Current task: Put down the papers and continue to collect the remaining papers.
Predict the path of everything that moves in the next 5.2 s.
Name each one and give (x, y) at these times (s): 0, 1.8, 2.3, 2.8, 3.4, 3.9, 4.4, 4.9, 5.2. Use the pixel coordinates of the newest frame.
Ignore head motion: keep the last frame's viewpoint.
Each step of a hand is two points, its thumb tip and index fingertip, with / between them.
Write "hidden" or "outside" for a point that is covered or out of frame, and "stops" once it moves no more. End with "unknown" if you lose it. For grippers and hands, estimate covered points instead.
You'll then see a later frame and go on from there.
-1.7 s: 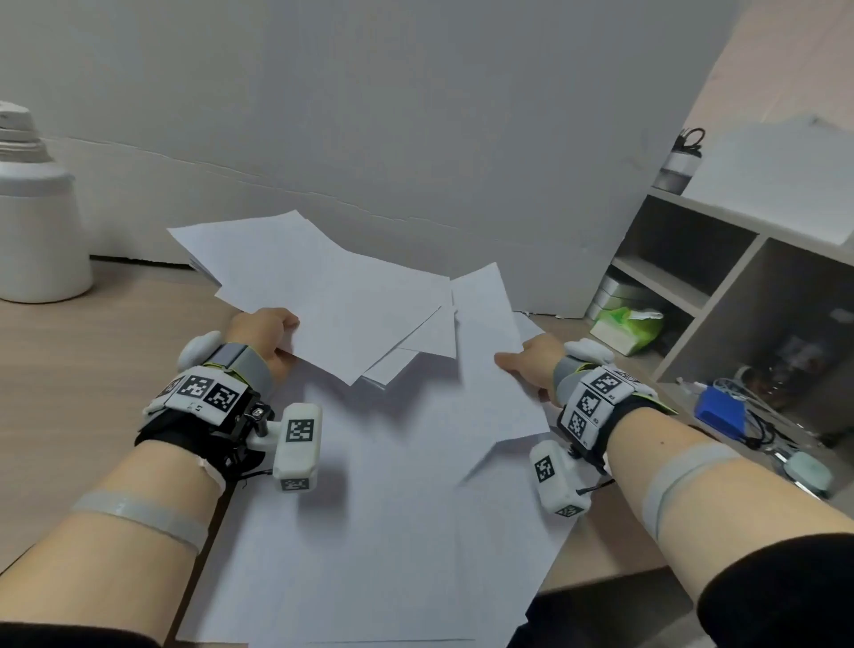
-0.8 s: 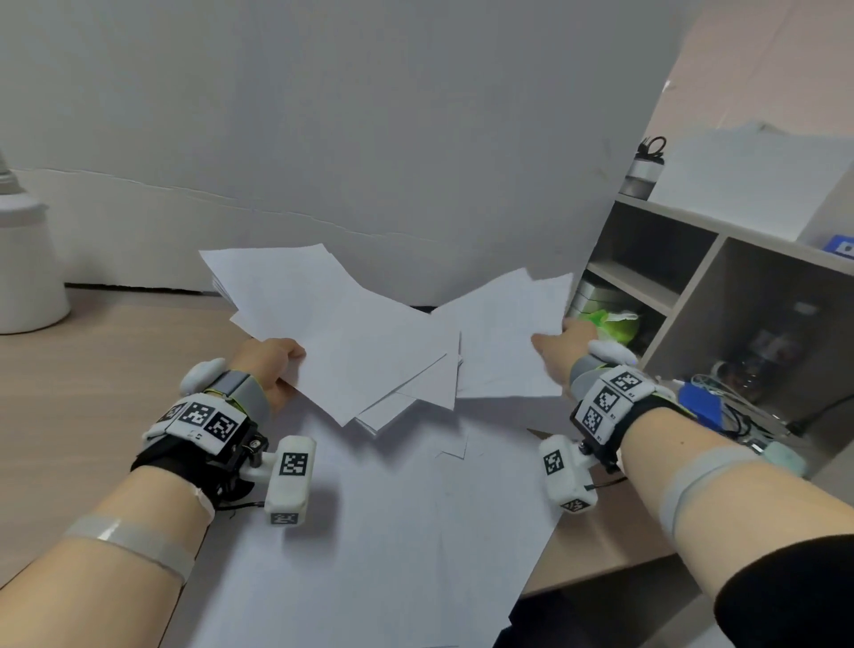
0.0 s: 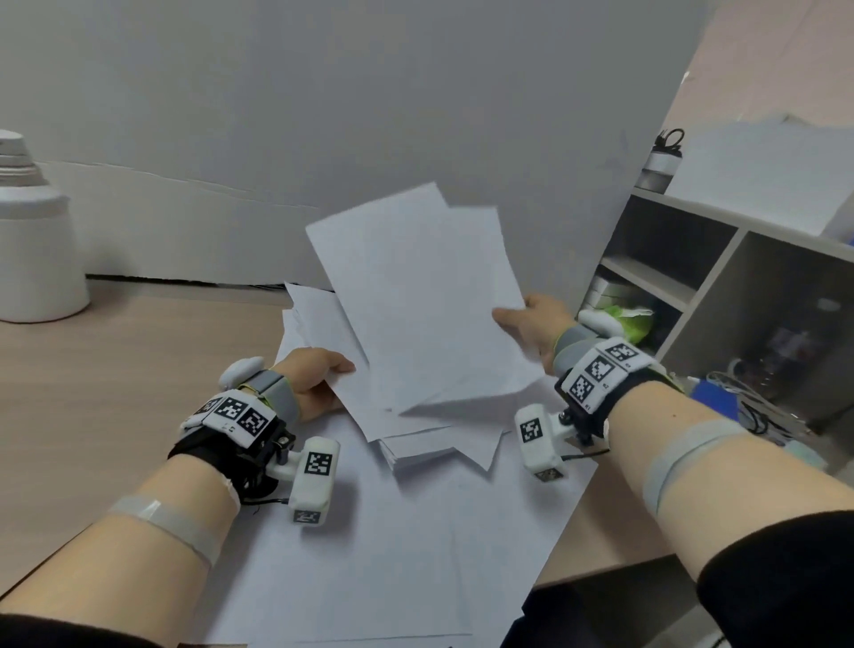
stack of white papers: (380, 408) (334, 309) (340, 318) (346, 327) (371, 341) (379, 350) (381, 351) (368, 395) (377, 374)
a few white paper sheets: hidden (387, 504) (377, 489) (424, 474) (485, 405) (503, 393) (502, 274) (438, 265) (422, 334)
left hand: (345, 378)/(352, 361) (312, 334)/(296, 336) unknown
right hand: (490, 311)/(498, 310) (469, 372)/(487, 373) (444, 382)/(451, 381) (473, 395)/(481, 383) (524, 382)/(535, 393) (524, 377)/(528, 377) (523, 236)/(522, 239) (507, 216)/(505, 215) (486, 299)/(486, 303)

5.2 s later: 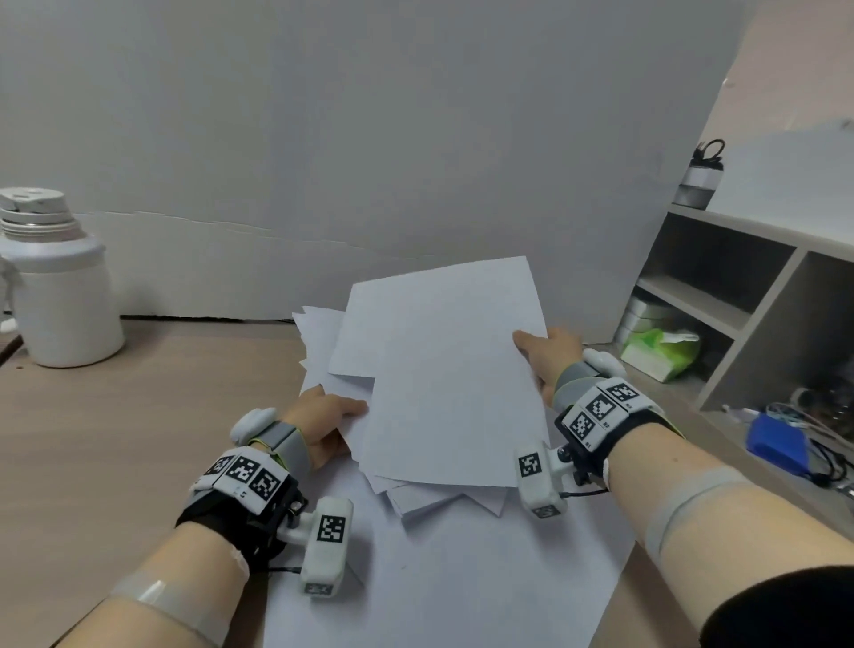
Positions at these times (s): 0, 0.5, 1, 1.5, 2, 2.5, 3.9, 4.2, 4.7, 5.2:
stack of white papers: (400, 414) (397, 407) (395, 371) (397, 388) (401, 392) (450, 338) (489, 365) (496, 376) (502, 397) (496, 418)
a few white paper sheets: (447, 371) (423, 394) hidden hidden hidden hidden hidden hidden hidden hidden
a few white paper sheets: hidden hidden hidden hidden (550, 396) (550, 396) (631, 387) (622, 297) (571, 268) (520, 368)
left hand: (365, 414)/(361, 397) (366, 425)/(362, 407) (348, 402)/(349, 379) (360, 410)/(359, 391) (354, 412)/(338, 392) (413, 364)/(401, 341) (455, 385)/(440, 370) (458, 395)/(450, 378) (459, 407)/(453, 386) (481, 404)/(473, 389)
right hand: (514, 334)/(514, 339) (481, 336)/(486, 350) (504, 383)/(501, 379) (470, 407)/(456, 400) (522, 411)/(518, 421) (645, 433)/(659, 435) (671, 333)/(673, 339) (676, 241)/(679, 245) (674, 286)/(685, 289) (591, 390)/(591, 391)

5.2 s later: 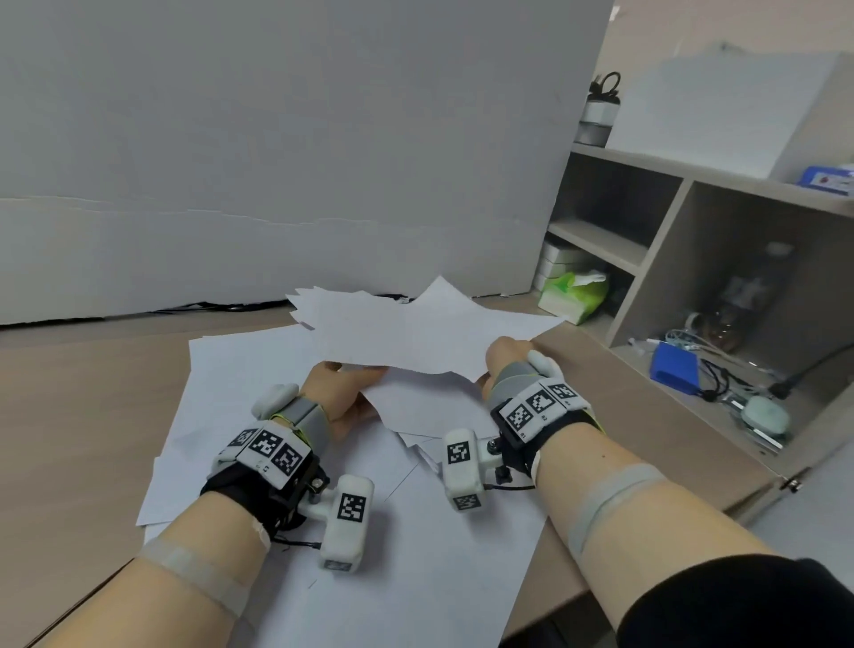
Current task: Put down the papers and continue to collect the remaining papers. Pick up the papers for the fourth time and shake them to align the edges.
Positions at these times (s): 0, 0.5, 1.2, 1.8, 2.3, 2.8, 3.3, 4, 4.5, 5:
stack of white papers: (407, 387) (412, 359) (397, 361) (318, 274) (204, 199) (200, 182) (221, 209) (205, 191) (219, 223) (219, 241)
left hand: (388, 377)/(380, 361) (385, 368)/(383, 373) (364, 393)/(357, 376) (262, 327)/(255, 318) (150, 269)/(143, 255) (124, 268)/(123, 264) (162, 282)/(153, 271) (135, 227)/(108, 203) (170, 259)/(115, 211) (157, 255)/(130, 232)
right hand: (501, 344)/(504, 344) (455, 373)/(459, 363) (433, 397)/(433, 387) (430, 267)/(474, 264) (294, 224)/(315, 207) (296, 216)/(332, 194) (306, 225)/(330, 199) (301, 221)/(327, 186) (296, 241)/(320, 216) (282, 244)/(301, 231)

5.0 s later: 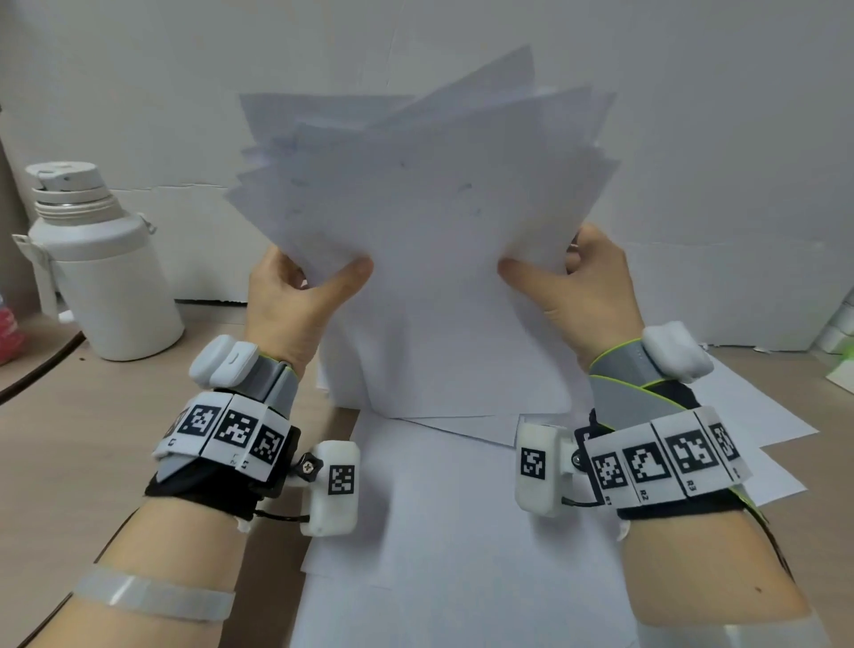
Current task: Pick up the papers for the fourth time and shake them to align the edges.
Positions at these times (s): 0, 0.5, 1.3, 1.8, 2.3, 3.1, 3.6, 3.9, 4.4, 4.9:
stack of white papers: (430, 254) (429, 221) (419, 246) (356, 190) (358, 199) (425, 261) (403, 296) (405, 299) (407, 292) (395, 305)
left hand: (367, 265)/(345, 237) (367, 242)/(329, 201) (362, 262)/(332, 223) (315, 230)/(283, 212) (312, 245)/(288, 225) (304, 302)/(300, 273) (294, 278)/(283, 258) (316, 261)/(265, 222) (320, 283)/(296, 253) (304, 282)/(262, 253)
right hand: (501, 263)/(522, 247) (515, 224)/(534, 220) (489, 248)/(512, 224) (506, 249)/(607, 217) (463, 287)/(470, 266) (538, 273)/(548, 267) (512, 298)/(519, 283) (500, 276)/(539, 249) (508, 285)/(514, 267) (510, 256)/(614, 138)

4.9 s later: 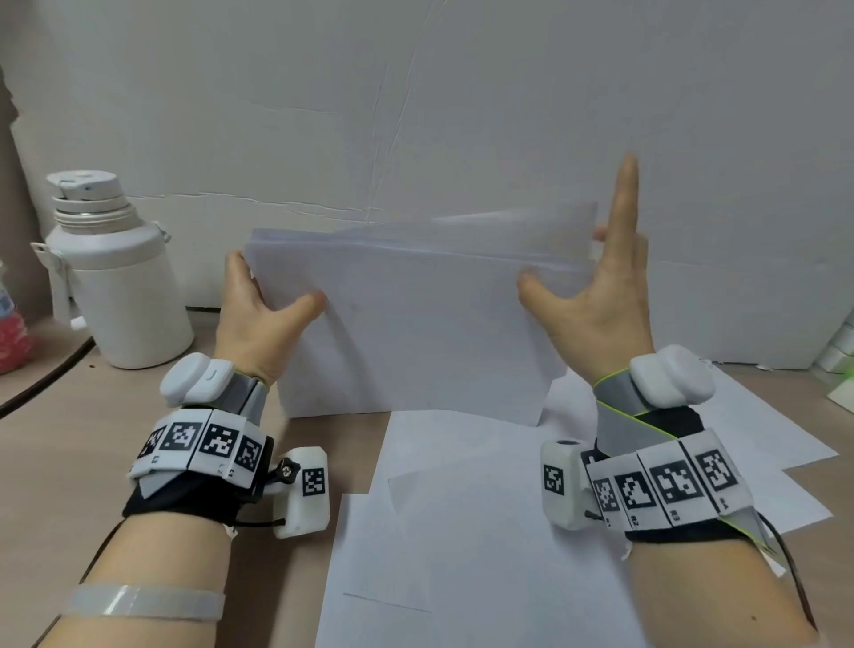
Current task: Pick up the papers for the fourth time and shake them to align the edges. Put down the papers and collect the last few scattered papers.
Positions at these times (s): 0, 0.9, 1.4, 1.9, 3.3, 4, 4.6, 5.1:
stack of white papers: (416, 321) (411, 327) (414, 326) (420, 325) (453, 219) (454, 327) (442, 358) (393, 310)
a few white paper sheets: hidden hidden hidden hidden hidden (606, 532) (589, 541) (530, 446)
left hand: (324, 296)/(282, 266) (319, 287)/(297, 256) (326, 303)/(310, 268) (331, 319)/(325, 291) (408, 286)/(415, 284) (412, 388)/(405, 374) (398, 407)/(395, 388) (367, 378)/(358, 365)
right hand: (530, 276)/(637, 165) (517, 276)/(520, 241) (526, 319)/(540, 290) (519, 337)/(512, 316) (530, 298)/(531, 283) (671, 472)/(700, 487) (635, 565)/(721, 551) (633, 445)/(637, 425)

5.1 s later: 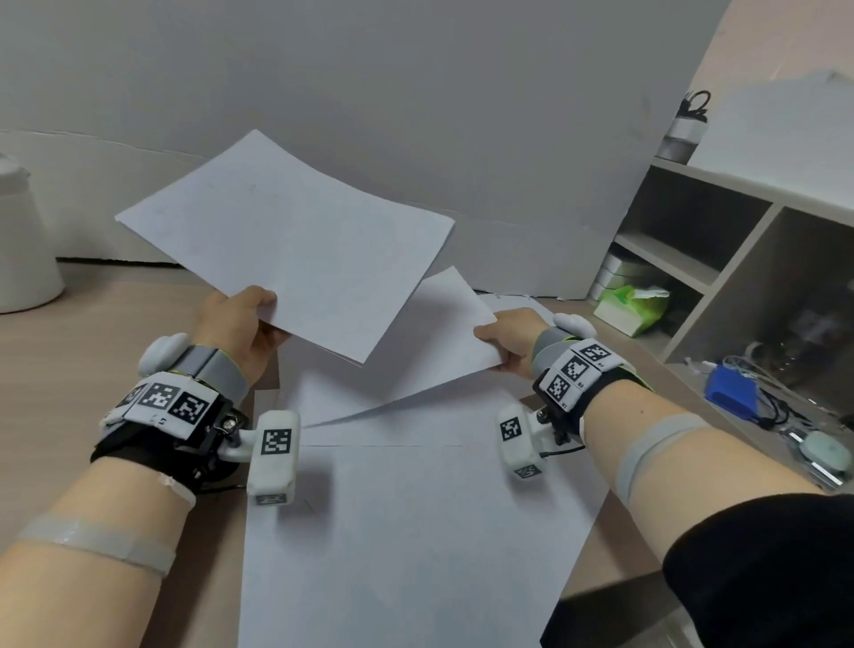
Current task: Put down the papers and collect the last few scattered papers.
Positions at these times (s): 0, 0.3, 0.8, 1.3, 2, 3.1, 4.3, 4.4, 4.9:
stack of white papers: (294, 243) (302, 250) (295, 290) (296, 298) (302, 299) (316, 287) (341, 355) stops
a few white paper sheets: (407, 347) (396, 384) (391, 403) (398, 390) (395, 390) (510, 221) (427, 354) (422, 358) (437, 349)
left hand: (275, 299)/(265, 291) (273, 301)/(263, 296) (275, 333)/(263, 329) (284, 338)/(269, 330) (274, 340)/(274, 329) (277, 327)/(272, 306) (322, 339)/(333, 330) (324, 344)/(335, 336) (323, 351)/(332, 339)
right hand: (473, 336)/(477, 328) (451, 334)/(451, 327) (435, 336)/(462, 334) (441, 340)/(454, 339) (424, 349)/(434, 356) (582, 206)/(578, 192) (488, 320)/(474, 310) (486, 319)/(472, 311) (504, 317)/(494, 318)

